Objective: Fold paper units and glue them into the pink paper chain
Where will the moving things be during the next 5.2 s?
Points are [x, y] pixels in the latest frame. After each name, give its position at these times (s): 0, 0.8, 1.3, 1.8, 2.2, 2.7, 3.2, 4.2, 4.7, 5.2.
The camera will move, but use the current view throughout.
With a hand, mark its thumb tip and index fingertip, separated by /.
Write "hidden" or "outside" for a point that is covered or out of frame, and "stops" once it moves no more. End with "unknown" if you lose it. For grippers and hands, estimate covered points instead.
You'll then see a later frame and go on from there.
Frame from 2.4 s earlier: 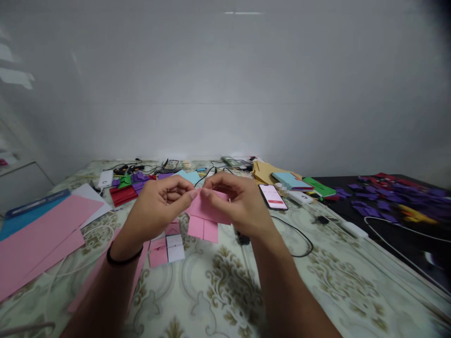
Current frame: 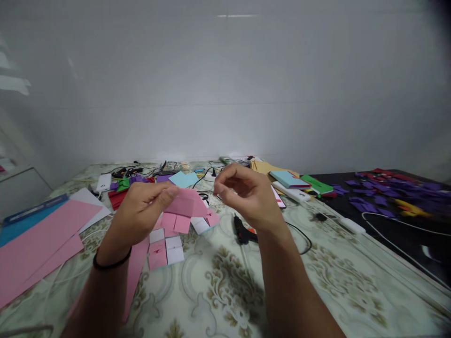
pink folded paper unit: [181, 207] [189, 197] [195, 207] [194, 205] [193, 204] [197, 202] [197, 211] [196, 198] [188, 192] [185, 201]
left hand: [178, 188]/[163, 211] [183, 186]/[180, 185] [192, 192]/[194, 192] [178, 185]/[184, 181] [183, 186]/[186, 185] [185, 183]/[185, 186] [192, 194]/[190, 201] [193, 198]/[189, 185] [189, 189]/[191, 192] [180, 190]/[190, 191]
right hand: [211, 192]/[214, 193] [197, 188]/[197, 190] [197, 195]/[194, 193] [199, 202]/[187, 197] [197, 192]/[187, 195] [195, 189]/[197, 193] [199, 196]/[198, 202] [196, 199]/[201, 203] [196, 188]/[197, 183] [203, 192]/[193, 190]

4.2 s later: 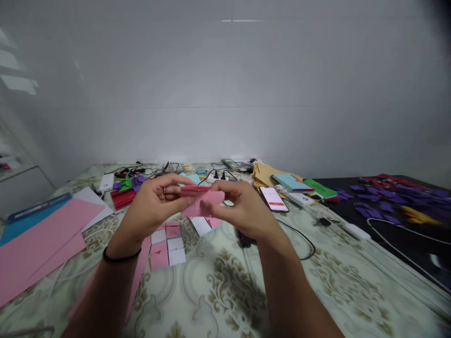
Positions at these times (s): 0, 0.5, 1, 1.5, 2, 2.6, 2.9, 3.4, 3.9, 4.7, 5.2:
pink folded paper unit: [200, 200] [192, 194] [190, 203] [190, 202] [192, 206] [184, 192] [205, 204] [205, 202] [202, 206] stops
left hand: [197, 200]/[193, 187] [194, 190]/[195, 194] [185, 192]/[195, 193] [195, 196]/[196, 188] [197, 198]/[200, 200] [185, 182]/[186, 186] [204, 198]/[201, 196] [196, 211]/[203, 180] [193, 189]/[199, 182] [193, 191]/[196, 191] [194, 191]/[186, 198]
right hand: [201, 201]/[205, 205] [201, 190]/[201, 185] [207, 194]/[198, 192] [202, 196]/[199, 186] [202, 196]/[201, 200] [209, 193]/[207, 188] [202, 192]/[208, 193] [215, 188]/[212, 187] [209, 191]/[207, 184] [208, 194]/[205, 192] [203, 192]/[212, 194]

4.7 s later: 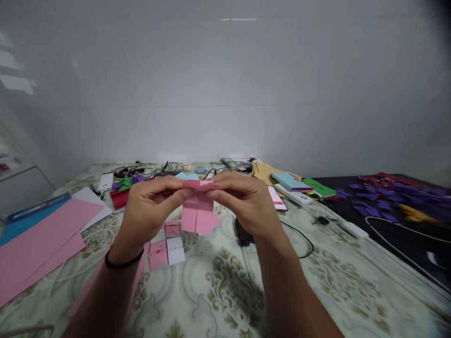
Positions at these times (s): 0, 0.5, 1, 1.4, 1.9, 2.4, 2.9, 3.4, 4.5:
left hand: [191, 190]/[195, 190] [193, 190]/[184, 197] [193, 195]/[191, 192] [195, 191]/[183, 197] [194, 190]/[180, 194] [196, 191]/[191, 181] [194, 191]/[198, 189] [193, 192]/[199, 193] [190, 188]/[187, 203]
right hand: [206, 193]/[203, 191] [201, 191]/[210, 193] [199, 194]/[204, 191] [198, 191]/[216, 188] [199, 191]/[211, 174] [201, 187]/[208, 182] [198, 192]/[200, 187] [197, 192]/[198, 195] [194, 191]/[195, 193]

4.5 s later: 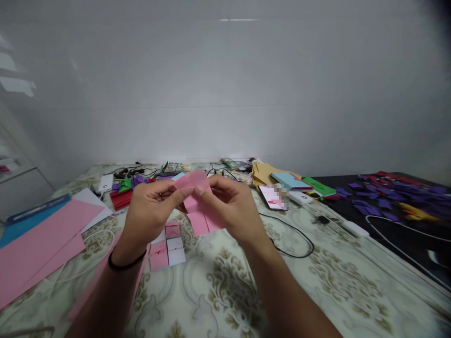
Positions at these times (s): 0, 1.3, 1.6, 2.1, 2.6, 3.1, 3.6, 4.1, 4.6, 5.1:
pink folded paper unit: [199, 201] [195, 200] [199, 201] [199, 207] [195, 208] [190, 209] [184, 194] [184, 197] [187, 201] [182, 200]
left hand: [190, 189]/[187, 203] [183, 184]/[186, 194] [192, 188]/[193, 194] [197, 196]/[198, 202] [195, 198]/[198, 208] [191, 202]/[194, 208] [182, 186]/[185, 190] [193, 194]/[191, 199] [196, 198]/[190, 208] [194, 198]/[184, 212]
right hand: [193, 191]/[195, 193] [194, 189]/[197, 195] [195, 188]/[198, 190] [195, 188]/[196, 191] [196, 192]/[197, 197] [205, 200]/[205, 204] [205, 195]/[203, 189] [202, 200]/[201, 202] [202, 205]/[200, 208] [203, 195]/[205, 204]

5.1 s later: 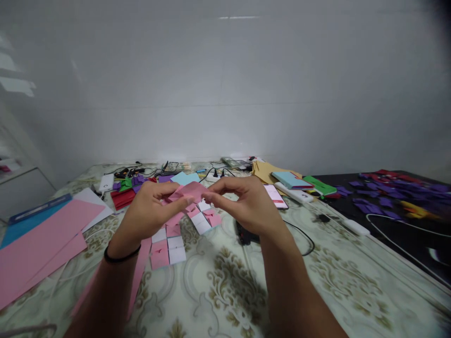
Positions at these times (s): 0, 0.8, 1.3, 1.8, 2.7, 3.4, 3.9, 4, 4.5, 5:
pink folded paper unit: [183, 199] [191, 196] [186, 188] [191, 185] [199, 191] [189, 177] [194, 184] [194, 183] [186, 181] [199, 188]
left hand: [194, 197]/[184, 211] [187, 182]/[183, 202] [185, 180]/[185, 189] [188, 179]/[184, 194] [198, 192]/[196, 181] [187, 180]/[187, 169] [189, 187]/[193, 175] [189, 185]/[192, 174] [188, 182]/[184, 176] [192, 183]/[189, 178]
right hand: [203, 194]/[205, 202] [199, 187]/[209, 183] [189, 197]/[202, 179] [203, 190]/[195, 184] [204, 188]/[198, 182] [206, 181]/[201, 177] [199, 190]/[196, 191] [199, 191]/[193, 192] [191, 188]/[203, 171] [205, 187]/[202, 176]

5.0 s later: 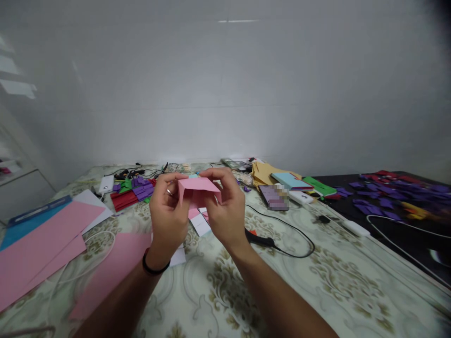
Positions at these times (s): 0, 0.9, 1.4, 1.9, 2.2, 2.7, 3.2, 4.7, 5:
pink folded paper unit: [198, 190] [189, 192] [201, 186] [202, 193] [199, 195] [197, 193] [194, 197] [193, 204] [200, 202]
left hand: [191, 184]/[188, 180] [170, 191]/[183, 176] [188, 195]/[193, 171] [200, 188]/[195, 187] [191, 183]/[193, 189] [194, 188]/[191, 186] [186, 185]/[189, 191] [194, 185]/[194, 186] [196, 191]/[194, 191]
right hand: [204, 189]/[201, 178] [204, 210]/[189, 184] [210, 180]/[208, 168] [208, 182]/[206, 175] [206, 182]/[206, 184] [203, 186]/[204, 189] [201, 185]/[201, 187] [198, 190]/[200, 193] [200, 188]/[200, 191]

